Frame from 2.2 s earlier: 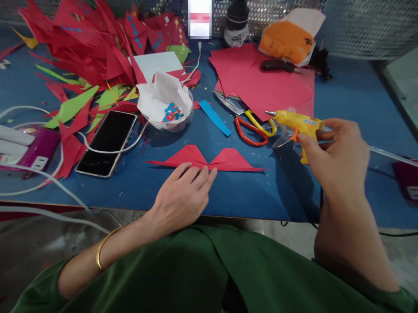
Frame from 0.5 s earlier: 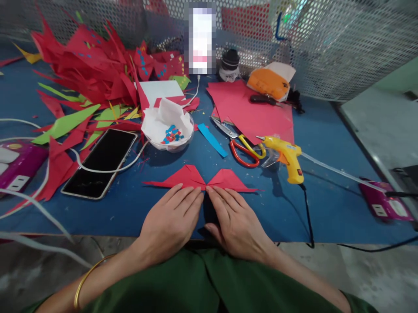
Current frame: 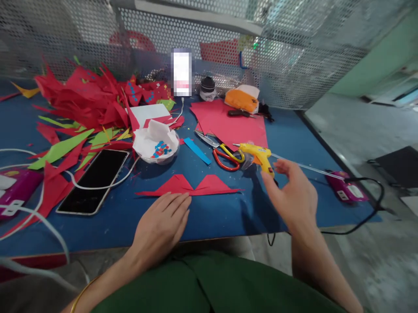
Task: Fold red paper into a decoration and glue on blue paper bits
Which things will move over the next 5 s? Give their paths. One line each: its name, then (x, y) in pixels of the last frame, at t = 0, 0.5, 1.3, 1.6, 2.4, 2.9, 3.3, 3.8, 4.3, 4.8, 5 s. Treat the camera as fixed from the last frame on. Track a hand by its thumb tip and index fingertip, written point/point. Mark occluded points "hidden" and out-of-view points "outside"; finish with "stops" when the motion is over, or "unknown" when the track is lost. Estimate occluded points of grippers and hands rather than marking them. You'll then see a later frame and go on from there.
yellow hot glue gun: (259, 154) (259, 154) (287, 141) (281, 157) (218, 153) (203, 165) (212, 173) (216, 177) (216, 179) (218, 181) (220, 181)
clear plastic stand: (249, 161) (249, 161) (270, 152) (266, 165) (272, 160) stops
left hand: (188, 211)/(193, 200) (189, 211)/(194, 200) (191, 212)/(193, 200) (192, 213)/(194, 201) (227, 177)/(222, 167) (220, 174)/(215, 167) (229, 189)/(221, 175) (232, 195)/(222, 180) (233, 195)/(224, 182) (235, 198)/(225, 184) (236, 201)/(227, 184)
right hand: (260, 175)/(270, 164) (255, 166)/(254, 168) (286, 160)/(286, 164) (278, 168)/(280, 175) (227, 173)/(234, 147) (216, 194)/(230, 169) (257, 186)/(260, 174) (268, 194)/(258, 183) (267, 196)/(258, 184) (273, 197)/(260, 191) (276, 199)/(263, 194)

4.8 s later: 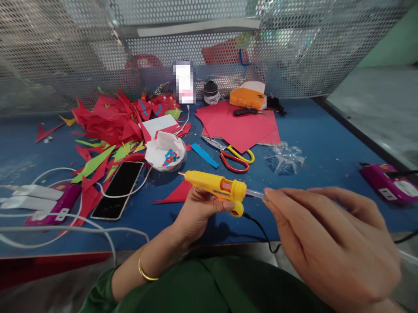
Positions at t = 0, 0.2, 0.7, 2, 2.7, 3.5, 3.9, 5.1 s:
yellow hot glue gun: (219, 186) (221, 187) (220, 187) (222, 183) (270, 185) (289, 197) (290, 209) (283, 214)
folded red paper decoration: (185, 194) (185, 194) (185, 194) (185, 194) (185, 194) (202, 187) stops
left hand: (237, 204)/(228, 188) (238, 206)/(229, 189) (239, 206)/(229, 188) (238, 201)/(232, 190) (233, 206)/(229, 190) (217, 197)/(222, 199) stops
right hand: (278, 202)/(262, 195) (282, 204)/(265, 200) (281, 207)/(267, 197) (259, 246)/(258, 244) (261, 205)/(260, 207) (276, 207)/(278, 212) (279, 217)/(274, 203) (274, 220)/(274, 210)

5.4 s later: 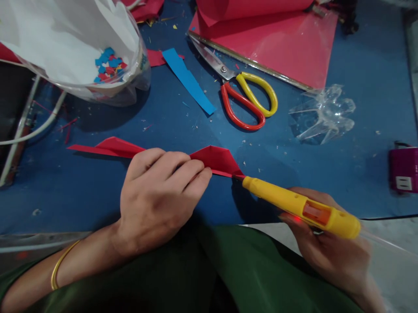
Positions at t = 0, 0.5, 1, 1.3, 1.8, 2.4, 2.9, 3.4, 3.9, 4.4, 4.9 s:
yellow hot glue gun: (302, 208) (307, 208) (294, 206) (305, 208) (300, 206) (305, 208) (289, 205) (310, 212) (319, 210) (310, 199) (339, 182)
folded red paper decoration: (175, 155) (175, 154) (175, 154) (175, 154) (175, 154) (175, 153) (175, 152) (175, 152) (180, 150) stops
left hand: (196, 169)/(206, 172) (195, 171)/(205, 174) (193, 176)/(208, 178) (197, 168)/(205, 171) (195, 168)/(205, 173) (199, 170)/(206, 172) (201, 172)/(207, 172) (200, 170)/(209, 170) (210, 177)/(215, 176) (230, 202)/(230, 167) (237, 213)/(235, 168)
right hand: (282, 214)/(283, 198) (287, 213)/(288, 197) (278, 212)/(279, 198) (284, 215)/(285, 199) (278, 211)/(280, 197) (285, 215)/(284, 200) (271, 211)/(274, 197) (290, 215)/(288, 203) (293, 215)/(291, 204) (290, 210)/(286, 205) (319, 191)/(299, 209)

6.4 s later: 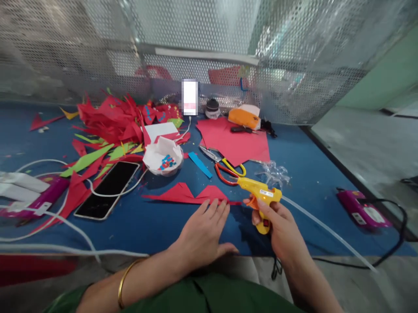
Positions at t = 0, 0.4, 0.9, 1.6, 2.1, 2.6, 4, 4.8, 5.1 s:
yellow hot glue gun: (263, 194) (249, 188) (248, 190) (252, 188) (250, 191) (253, 205) (252, 189) stops
left hand: (239, 252)/(228, 207) (237, 250)/(229, 206) (238, 246)/(232, 207) (239, 243)/(234, 208) (211, 198)/(207, 181) (210, 128)/(204, 116) (223, 229)/(229, 206) (226, 234)/(232, 205) (226, 239)/(232, 206)
right hand: (256, 199)/(250, 201) (246, 192)/(241, 194) (243, 195)/(239, 196) (246, 194)/(244, 193) (244, 198)/(242, 195) (242, 203)/(245, 198) (247, 196)/(245, 196) stops

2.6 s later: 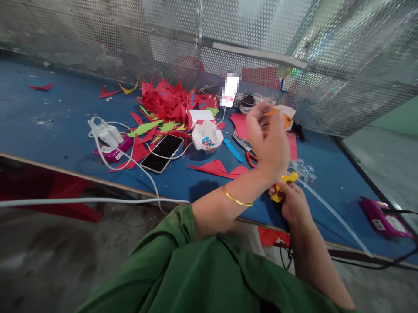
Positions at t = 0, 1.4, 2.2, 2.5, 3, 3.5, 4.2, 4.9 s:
yellow hot glue gun: (283, 183) (283, 171) (282, 172) (282, 171) (284, 172) (277, 173) (242, 177) (232, 179)
folded red paper decoration: (223, 172) (224, 171) (225, 170) (228, 169) (229, 168) (230, 175) (237, 173) (235, 174)
left hand: (277, 106)/(272, 97) (251, 198)/(257, 184) (253, 202)/(260, 183) (254, 206)/(260, 184) (248, 170)/(254, 169) (209, 164)/(207, 168) (202, 174)/(208, 174) (198, 177)/(205, 176)
right hand: (275, 178)/(274, 179) (278, 176)/(274, 177) (277, 176)/(273, 176) (277, 175)/(273, 175) (277, 175)/(273, 174) (269, 180)/(268, 188) (236, 182)/(236, 182) (228, 184)/(228, 178)

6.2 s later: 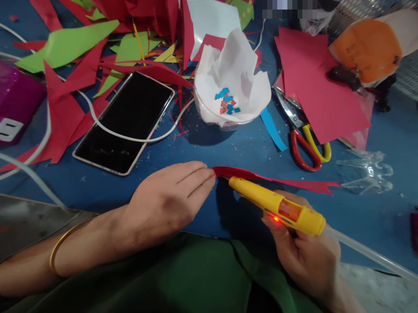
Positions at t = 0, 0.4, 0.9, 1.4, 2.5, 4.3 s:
yellow hot glue gun: (278, 207) (282, 206) (284, 205) (277, 204) (291, 208) (393, 162)
folded red paper decoration: (268, 179) (267, 179) (271, 175) (270, 172) (270, 172) (274, 166)
left hand: (206, 184)/(216, 179) (207, 185)/(215, 179) (208, 179)/(219, 169) (206, 179)/(216, 171) (208, 179)/(217, 171) (217, 179)/(228, 169)
right hand: (267, 216)/(262, 202) (269, 216)/(265, 201) (271, 214)/(268, 204) (266, 213)/(264, 199) (278, 216)/(276, 210) (386, 169)/(380, 172)

